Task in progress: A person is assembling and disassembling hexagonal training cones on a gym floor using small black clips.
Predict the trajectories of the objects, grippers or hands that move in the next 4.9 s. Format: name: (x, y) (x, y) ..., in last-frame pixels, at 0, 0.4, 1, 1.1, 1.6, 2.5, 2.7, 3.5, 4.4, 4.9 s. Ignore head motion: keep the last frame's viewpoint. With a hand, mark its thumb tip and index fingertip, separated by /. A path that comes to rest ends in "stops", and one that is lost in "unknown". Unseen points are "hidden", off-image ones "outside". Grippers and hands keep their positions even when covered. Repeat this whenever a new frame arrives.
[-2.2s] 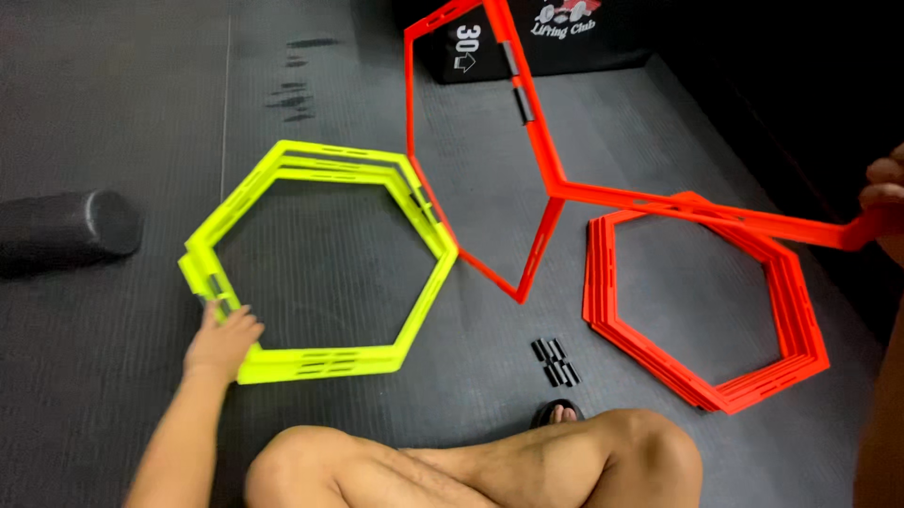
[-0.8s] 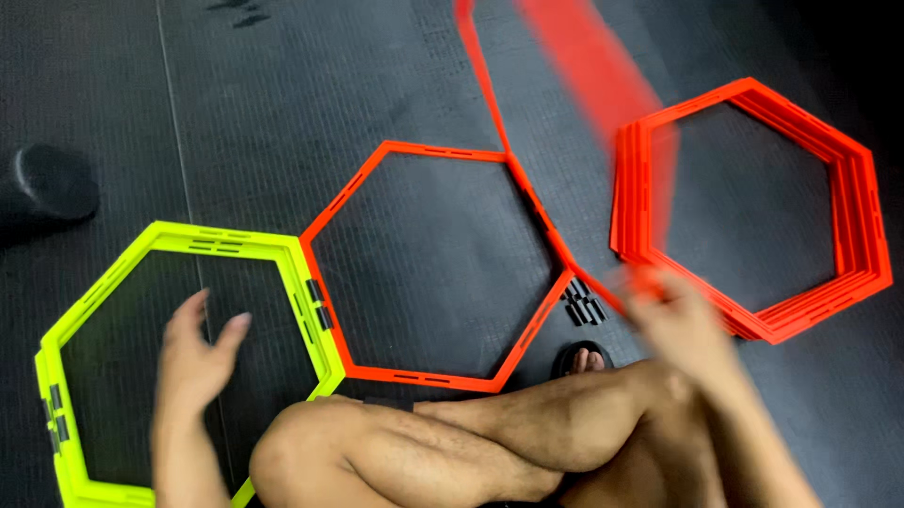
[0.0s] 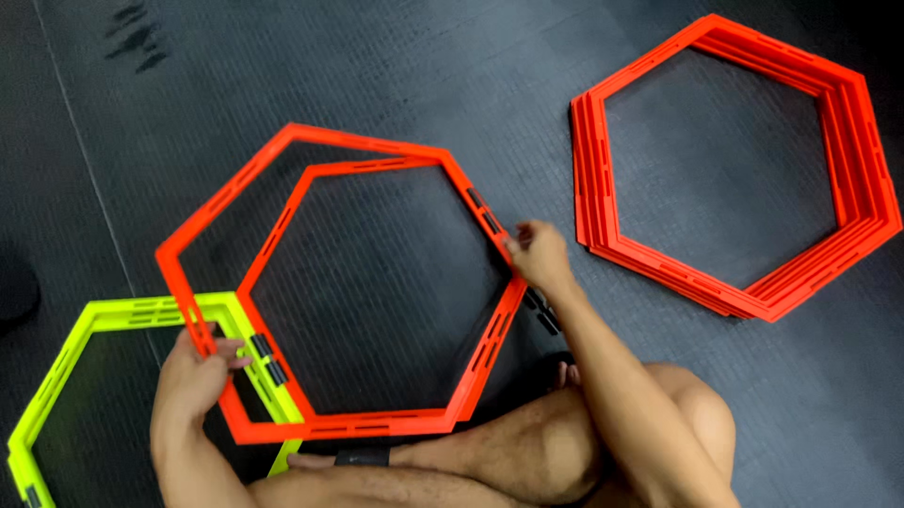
pair of orange hexagon rings: (342, 282) (334, 294) (309, 291) (301, 287) (518, 179) (591, 120) (613, 129) (592, 121) (576, 114) (574, 115)
left hand: (218, 356)/(221, 330) (232, 369)/(218, 350) (170, 365)/(200, 360) (167, 370)/(203, 351) (269, 350)/(294, 283) (343, 316)/(339, 289) (343, 317)/(339, 291) (352, 321)/(344, 296) (353, 323)/(345, 298) (380, 327)/(374, 292)
right hand: (495, 241)/(509, 227) (477, 232)/(488, 214) (481, 233)/(492, 224) (480, 232)/(491, 221) (490, 229)/(497, 226) (486, 241)/(494, 242) (491, 241)/(498, 243) (488, 241)/(495, 224) (487, 230)/(484, 211) (499, 232)/(489, 215)

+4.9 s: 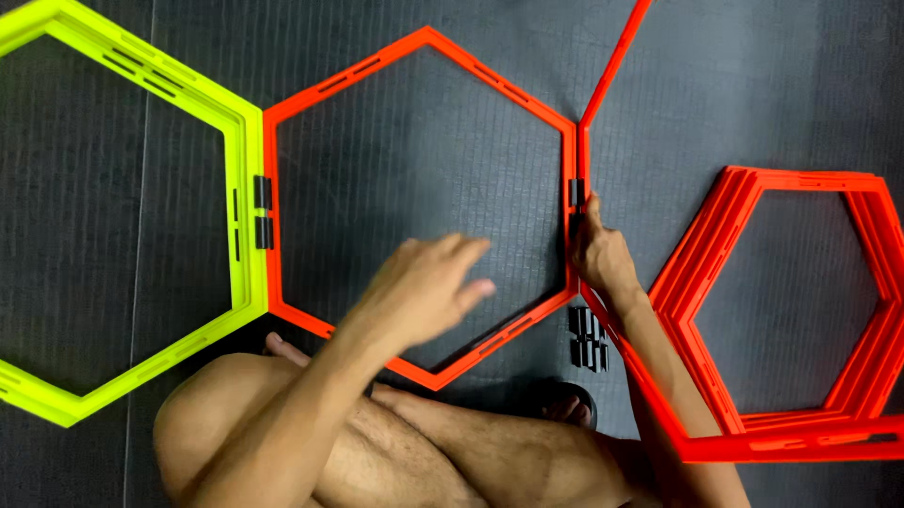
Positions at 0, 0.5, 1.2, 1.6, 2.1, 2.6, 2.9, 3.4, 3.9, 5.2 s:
pair of orange hexagon rings: (749, 190) (748, 204) (458, 180) (426, 197) (429, 211) (429, 217) (430, 221) (428, 233) stops
left hand: (490, 292)/(493, 244) outside/(750, 427) (511, 434)/(517, 394) (430, 398)/(427, 366) (354, 350)/(332, 330) (271, 209)/(226, 173) (274, 187)/(268, 221) (263, 230)/(255, 220) (266, 234)/(243, 226) (529, 187)/(554, 165)
right hand: (580, 240)/(581, 217) (578, 226)/(587, 196) (569, 218)/(578, 199) (579, 206)/(576, 200) (579, 197)/(577, 193) (575, 200)/(577, 173) (581, 195)/(577, 185) (582, 196)/(573, 194) (573, 197)/(574, 197) (563, 195)/(566, 196)

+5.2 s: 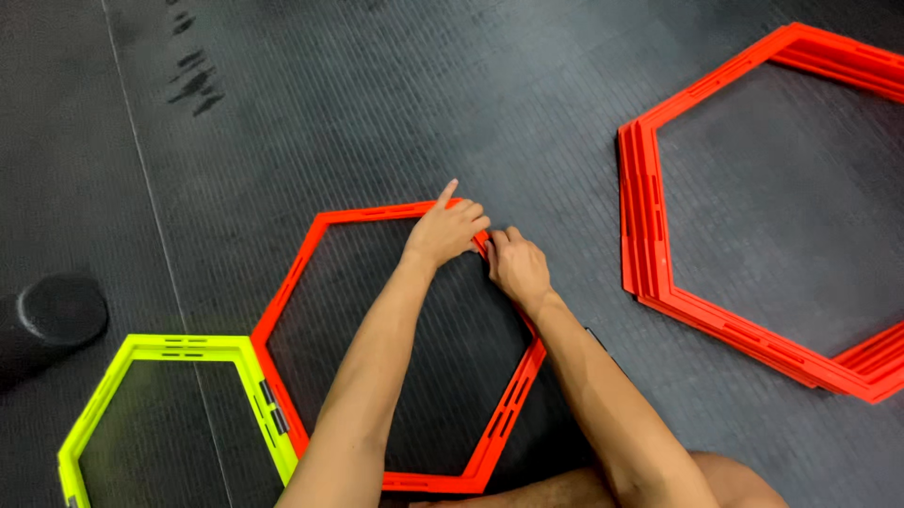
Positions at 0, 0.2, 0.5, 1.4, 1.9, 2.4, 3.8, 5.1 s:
left hand: (473, 250)/(480, 222) (475, 252)/(480, 223) (477, 250)/(480, 226) (493, 253)/(491, 230) (496, 251)/(496, 227) (494, 255)/(493, 230) (547, 376)/(523, 348) (515, 386)/(498, 384)
right hand: (486, 245)/(494, 242) (485, 246)/(494, 243) (487, 245)/(496, 240) (494, 249)/(495, 240) (497, 249)/(496, 238) (494, 245)/(492, 235) (505, 270)/(513, 266) (513, 267)/(515, 267)

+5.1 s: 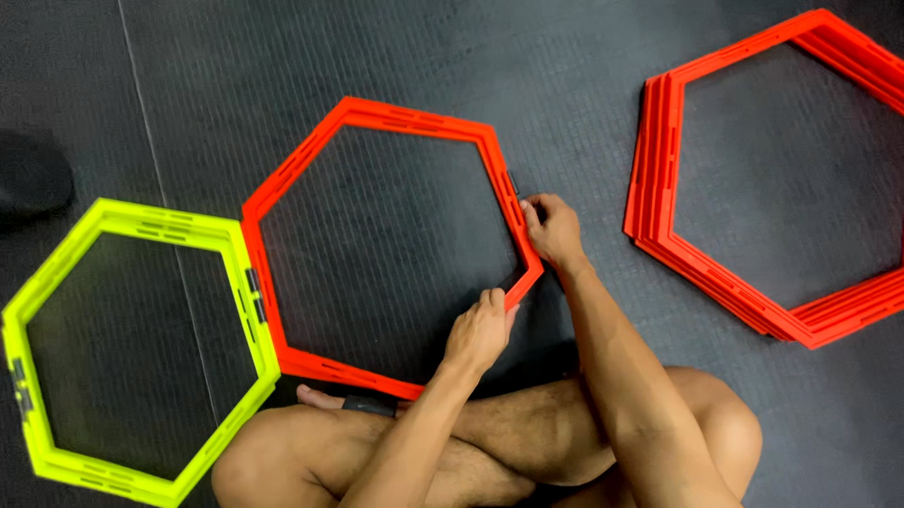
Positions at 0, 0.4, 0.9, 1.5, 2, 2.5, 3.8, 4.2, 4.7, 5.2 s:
stack of yellow hexagon rings: (141, 350) (141, 350) (141, 350) (141, 350) (141, 350) (141, 350) (141, 350) (141, 350) (141, 350) (153, 365)
orange hexagon ring with clips: (391, 254) (391, 254) (391, 254) (391, 254) (391, 254) (391, 254) (391, 254) (391, 254) (391, 254) (411, 256)
pair of orange hexagon rings: (391, 248) (378, 224) (609, 286) outside (836, 176) (806, 179) (780, 171) (793, 181) hidden hidden
stack of orange hexagon rings: (794, 176) (794, 176) (794, 176) (794, 176) (794, 176) (794, 176) (755, 178) (767, 186) (795, 175) (795, 175)
left hand: (515, 308)/(497, 307) (483, 318)/(456, 300) (524, 424)/(558, 400) (681, 293)/(716, 287) (688, 265)/(704, 259) (690, 276)/(706, 268) (673, 280)/(687, 269) (677, 262)/(683, 260) (396, 270)/(380, 224) (319, 309)/(275, 304)
right hand: (524, 202)/(524, 203) (520, 197)/(522, 201) outside/(811, 162) outside outside outside (896, 242)/outside (902, 246)/outside outside (500, 294)/(525, 258)

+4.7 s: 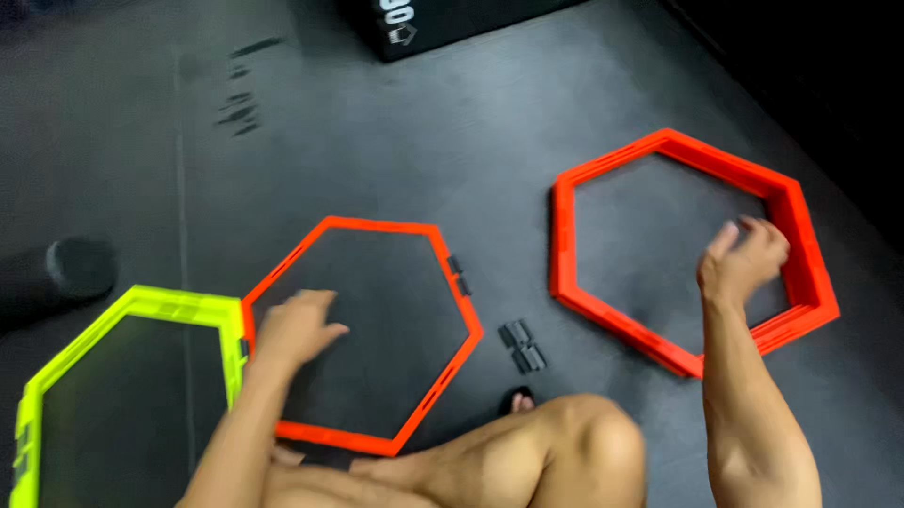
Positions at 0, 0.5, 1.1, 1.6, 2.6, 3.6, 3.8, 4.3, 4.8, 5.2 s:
stack of yellow hexagon rings: (134, 416) (118, 432) (120, 395) (50, 303) stops
orange hexagon ring with clips: (360, 334) (367, 325) (384, 293) (352, 249) (242, 216) (355, 317) (343, 312) (323, 314) (322, 297) (323, 307)
left hand: (343, 327)/(332, 290) (284, 381)/(245, 380) (276, 352)/(240, 347) (425, 376)/(400, 302) (291, 306)/(297, 298) (368, 435)/(361, 426) (346, 431)/(345, 430) (387, 338)/(386, 318) (423, 331)/(412, 309) (426, 333)/(420, 315)
right hand: (726, 224)/(739, 217) (444, 354)/(465, 321) (478, 294)/(508, 286) (459, 242)/(468, 235) (503, 349)/(495, 323) (462, 274)/(459, 287) (443, 275)/(440, 279) (422, 292)/(419, 298) (400, 287)/(418, 294) (415, 292)/(431, 298)

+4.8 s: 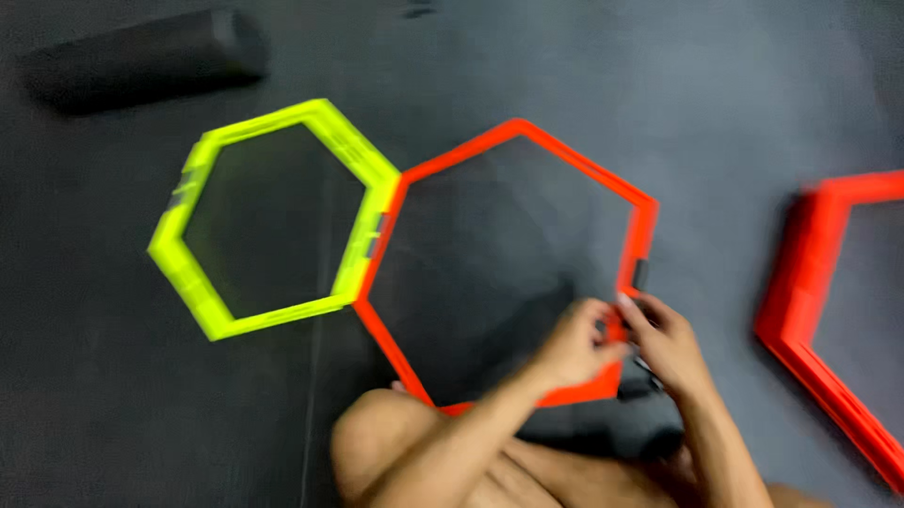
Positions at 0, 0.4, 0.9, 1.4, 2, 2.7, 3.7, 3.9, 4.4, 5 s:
orange hexagon ring with clips: (506, 268) (499, 276) (482, 275) (476, 274) (470, 274) (478, 276) (479, 275) (478, 277) (480, 273) (493, 254)
left hand: (622, 351)/(606, 314) (620, 350)/(608, 321) (606, 341)/(598, 320) (607, 344)/(593, 329) (605, 344)/(592, 332) (616, 353)/(601, 347) (624, 362)/(606, 353) (623, 357)/(603, 347) (621, 359)/(608, 354) (604, 350)/(596, 348)
right hand: (612, 293)/(615, 298) (619, 298)/(621, 301) (613, 300)/(619, 277) (598, 315)/(611, 312) (602, 311)/(608, 311) (613, 274)/(622, 286) (623, 291)/(630, 273) (624, 318)/(611, 296) (615, 299)/(630, 299) (615, 300)/(633, 297)

